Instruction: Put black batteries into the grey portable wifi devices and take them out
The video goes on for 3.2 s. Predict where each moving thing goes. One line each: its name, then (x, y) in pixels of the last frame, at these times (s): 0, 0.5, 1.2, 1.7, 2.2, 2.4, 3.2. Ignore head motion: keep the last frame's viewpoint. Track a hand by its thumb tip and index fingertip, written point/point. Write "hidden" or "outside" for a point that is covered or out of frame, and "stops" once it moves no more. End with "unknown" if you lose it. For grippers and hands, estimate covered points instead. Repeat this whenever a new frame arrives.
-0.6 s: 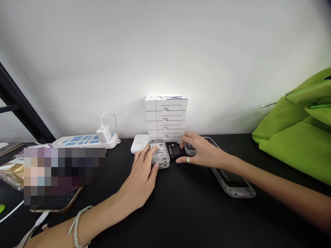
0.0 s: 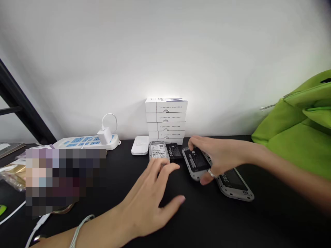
grey portable wifi device: (197, 163) (190, 203) (158, 158) (160, 152) (158, 149) stops
black 3000mAh battery: (197, 160) (187, 197) (173, 148) stops
grey portable wifi device: (209, 145) (209, 145) (209, 145) (209, 145) (207, 148) (206, 147) (183, 205)
black 3000mAh battery: hidden (209, 146) (209, 146) (209, 146) (207, 146) (207, 145) (184, 199)
left hand: (179, 196)/(179, 168) (195, 246)/(179, 169) (164, 168)/(150, 146) (159, 161)/(154, 147) (155, 160)/(153, 145) (155, 160)/(153, 145) outside/(174, 162)
right hand: (201, 185)/(194, 155) (179, 216)/(182, 189) (175, 157)/(174, 144) (174, 160)/(172, 149) (208, 161)/(196, 139) (205, 159)/(196, 139) (192, 235)/(177, 191)

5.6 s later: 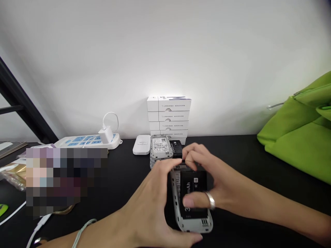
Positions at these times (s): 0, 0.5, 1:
grey portable wifi device: (189, 202) (166, 159) (161, 142)
black 3000mAh battery: (194, 193) (190, 144) (178, 144)
left hand: (195, 237)/(183, 161) (173, 174)/(156, 140) (157, 157)/(151, 135)
right hand: (183, 202)/(196, 178) (190, 142)/(194, 144) (183, 148)/(187, 147)

